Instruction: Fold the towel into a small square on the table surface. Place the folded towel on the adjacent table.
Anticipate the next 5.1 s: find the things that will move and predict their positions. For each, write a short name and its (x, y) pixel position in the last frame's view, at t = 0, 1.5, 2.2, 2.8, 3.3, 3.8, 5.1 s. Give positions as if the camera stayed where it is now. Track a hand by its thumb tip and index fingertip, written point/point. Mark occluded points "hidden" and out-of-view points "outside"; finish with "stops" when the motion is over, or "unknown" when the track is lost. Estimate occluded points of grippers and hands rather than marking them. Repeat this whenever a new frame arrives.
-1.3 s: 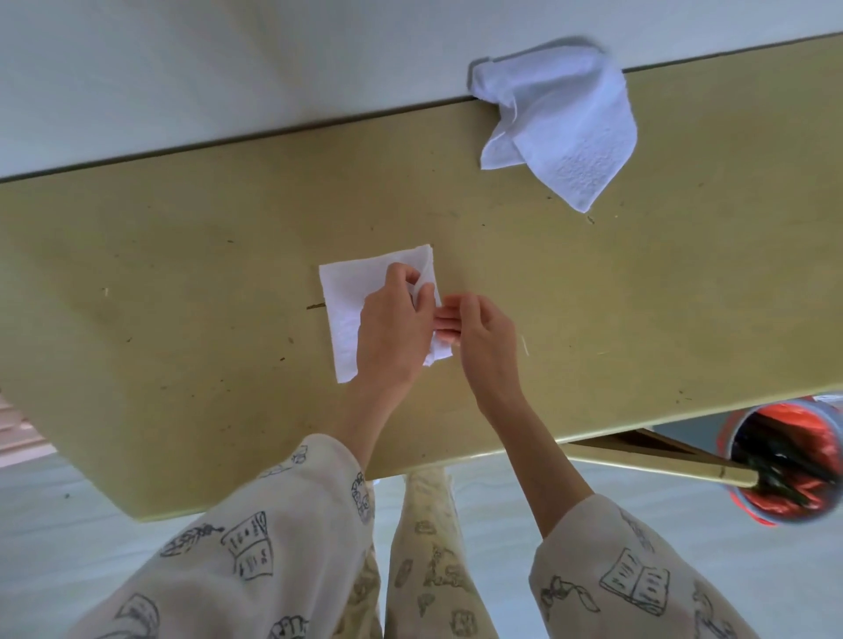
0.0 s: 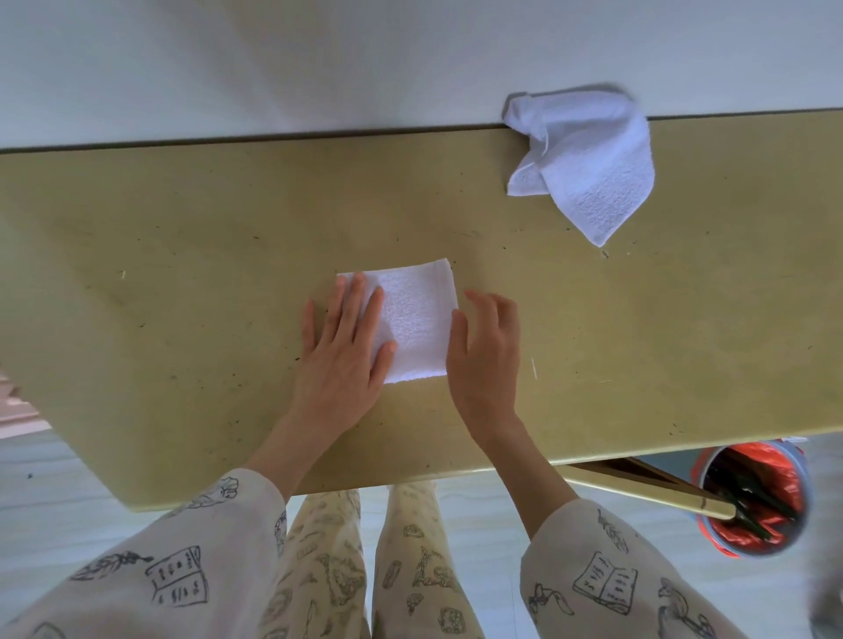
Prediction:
small white towel: (402, 321) (371, 347) outside outside hidden hidden outside
left hand: (385, 340)/(372, 292) (241, 374)/(248, 349) outside outside unknown
right hand: (464, 309)/(467, 291) (380, 306)/(420, 299) outside/(16, 509) outside unknown

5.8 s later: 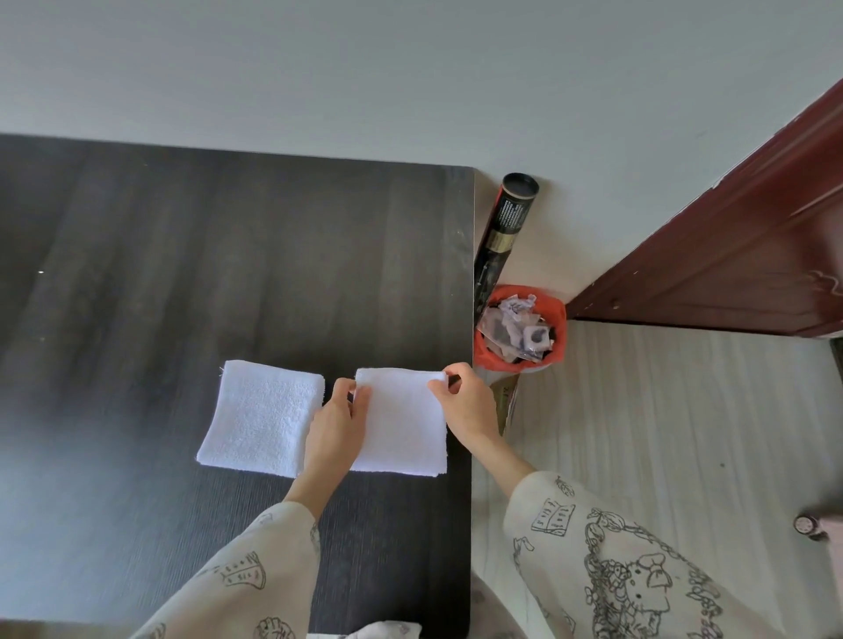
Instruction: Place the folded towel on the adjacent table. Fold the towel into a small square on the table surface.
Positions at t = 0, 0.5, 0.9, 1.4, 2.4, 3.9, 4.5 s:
left hand: (363, 384)/(357, 384) (360, 402)/(354, 382) (533, 599)/(541, 576) outside unknown
right hand: (435, 376)/(442, 370) (466, 414)/(474, 402) outside outside unknown

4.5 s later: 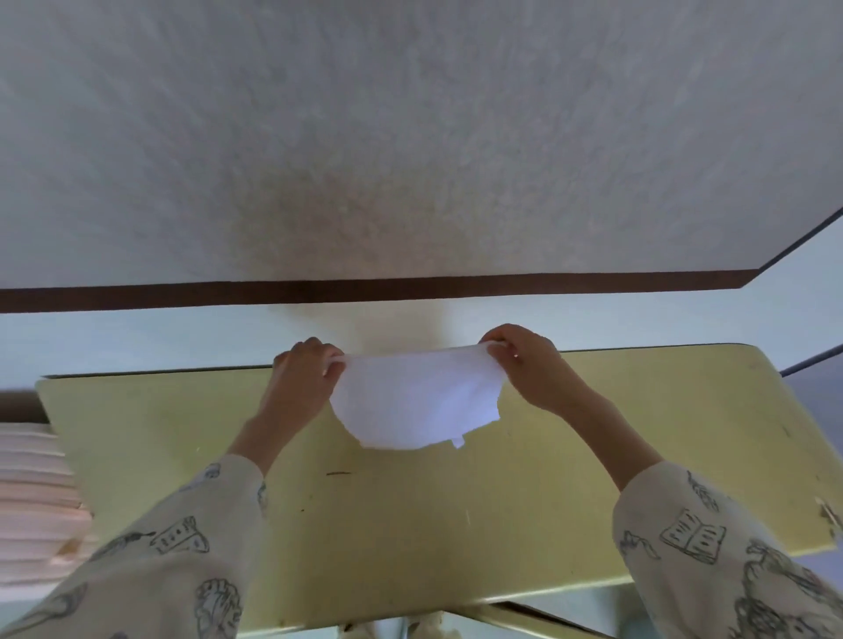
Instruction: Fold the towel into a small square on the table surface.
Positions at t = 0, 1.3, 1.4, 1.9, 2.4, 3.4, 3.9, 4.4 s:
small white towel: (416, 395) (402, 467) (402, 467) (403, 464) stops
left hand: (337, 353)/(338, 355) (338, 436)/(334, 442) (336, 437)/(334, 443) (339, 429)/(333, 441) (346, 455)/(341, 445) (328, 455)/(315, 457) (345, 452)/(328, 458) (352, 443)/(347, 451)
right hand: (495, 342)/(479, 343) (464, 423)/(465, 431) (465, 423)/(466, 430) (466, 420)/(467, 430) (440, 442)/(445, 426) (403, 445)/(409, 420) (400, 460)/(407, 429) (398, 457)/(402, 429)

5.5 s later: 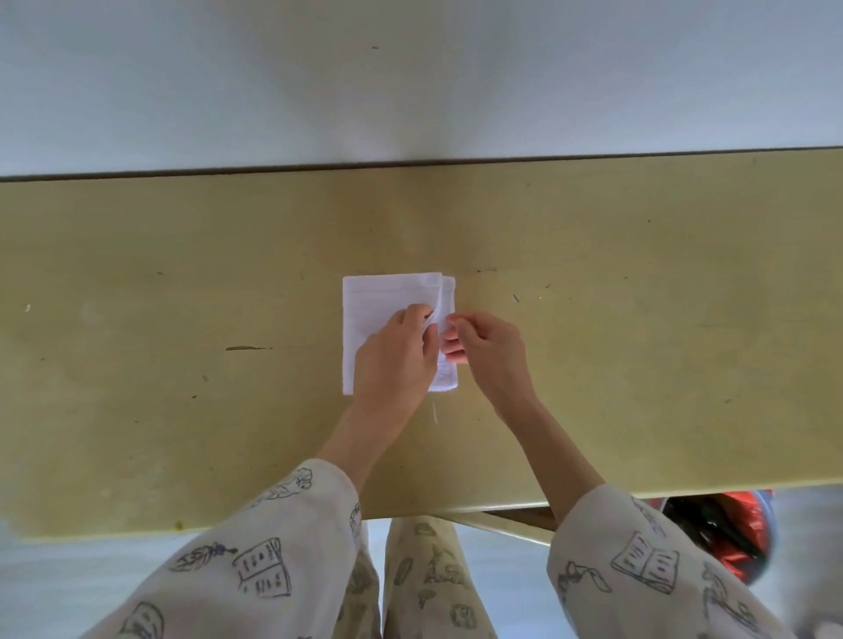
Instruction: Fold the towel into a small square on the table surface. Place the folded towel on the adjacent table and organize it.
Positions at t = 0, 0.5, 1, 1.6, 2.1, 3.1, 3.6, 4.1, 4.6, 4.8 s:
small white towel: (398, 329) (402, 333) (404, 334) (404, 334) (395, 337) (114, 531) outside hidden hidden hidden
left hand: (427, 319)/(422, 302) (408, 347)/(423, 322) (396, 343)/(401, 305) (392, 341)/(376, 291) (272, 367)/(272, 343) outside unknown
right hand: (462, 323)/(442, 324) (451, 311)/(442, 317) (443, 321)/(443, 290) (421, 328)/(444, 281) (416, 297)/(443, 317) (105, 474)/(138, 502) outside unknown

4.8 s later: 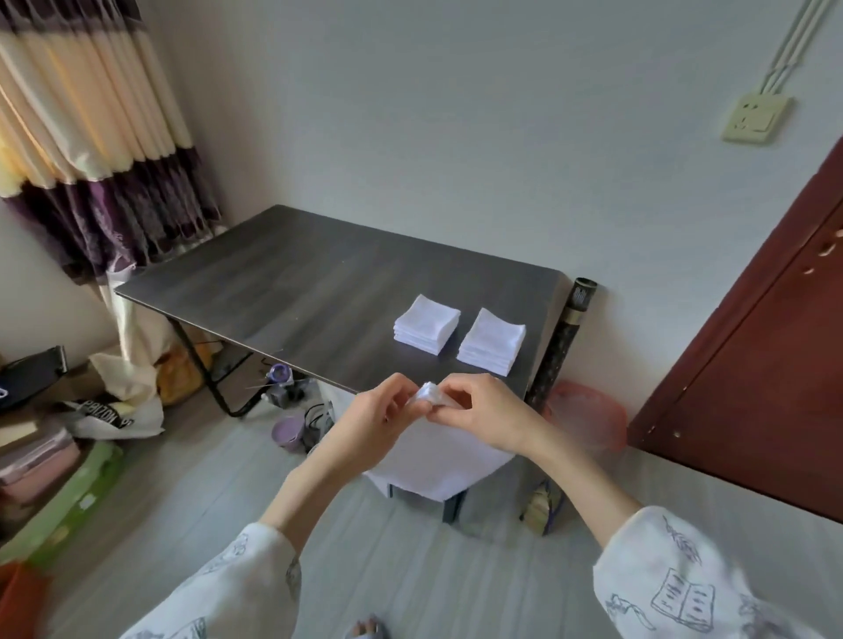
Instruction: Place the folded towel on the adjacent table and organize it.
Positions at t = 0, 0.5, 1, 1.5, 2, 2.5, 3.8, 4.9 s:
small white towel: (436, 451) (412, 318) (421, 305) (428, 315) stops
left hand: (428, 399)/(416, 409) (405, 277)/(402, 295) (411, 276)/(409, 288) (418, 293)/(415, 303) (419, 297)/(415, 304) (416, 297)/(411, 303) (427, 304)/(430, 292) (420, 282)/(424, 286)
right hand: (421, 413)/(442, 418) (438, 316)/(438, 324) (446, 296)/(448, 304) (457, 302)/(458, 312) (455, 305)/(461, 315) (452, 303)/(456, 312) (436, 315)/(447, 308) (459, 331)/(454, 347)

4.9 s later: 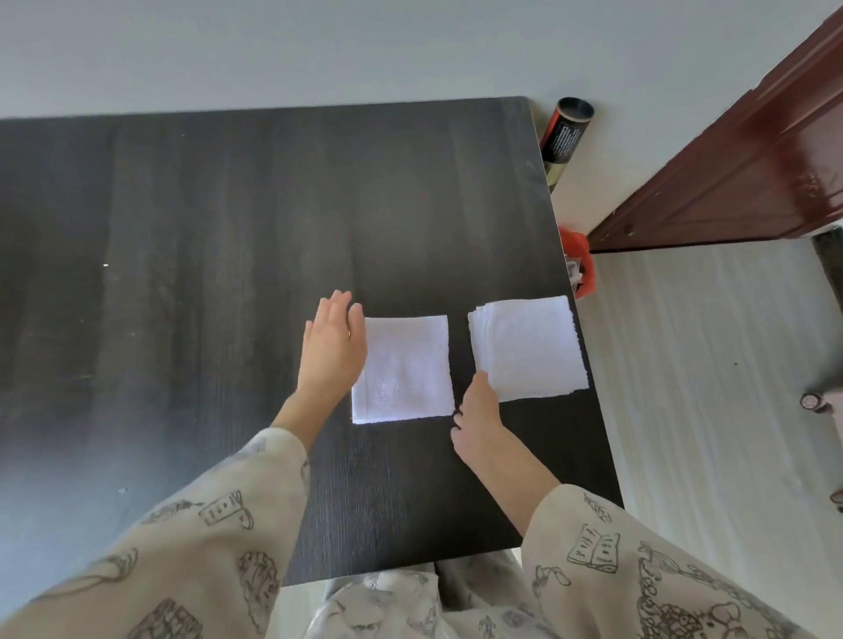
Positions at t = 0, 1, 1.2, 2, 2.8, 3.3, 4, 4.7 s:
small white towel: (528, 348) (528, 348) (528, 348) (528, 348) (528, 348) (528, 348) (512, 349) (493, 350)
stack of folded white towels: (527, 350) (527, 350) (527, 350) (527, 350) (527, 350) (527, 350) (512, 352) (493, 354)
left hand: (350, 306)/(349, 292) (478, 329)/(465, 320) (482, 330)/(467, 338) (519, 335)/(501, 309) (532, 295)/(520, 280) (537, 299)/(534, 287) (362, 362)/(329, 348) (346, 398)/(338, 398)
right hand: (476, 373)/(465, 383) (609, 416)/(583, 422) (606, 340)/(584, 348) (529, 333)/(529, 311) (566, 356)/(552, 347) (519, 407)/(506, 399) (554, 327)/(548, 325) (551, 347)/(562, 347)

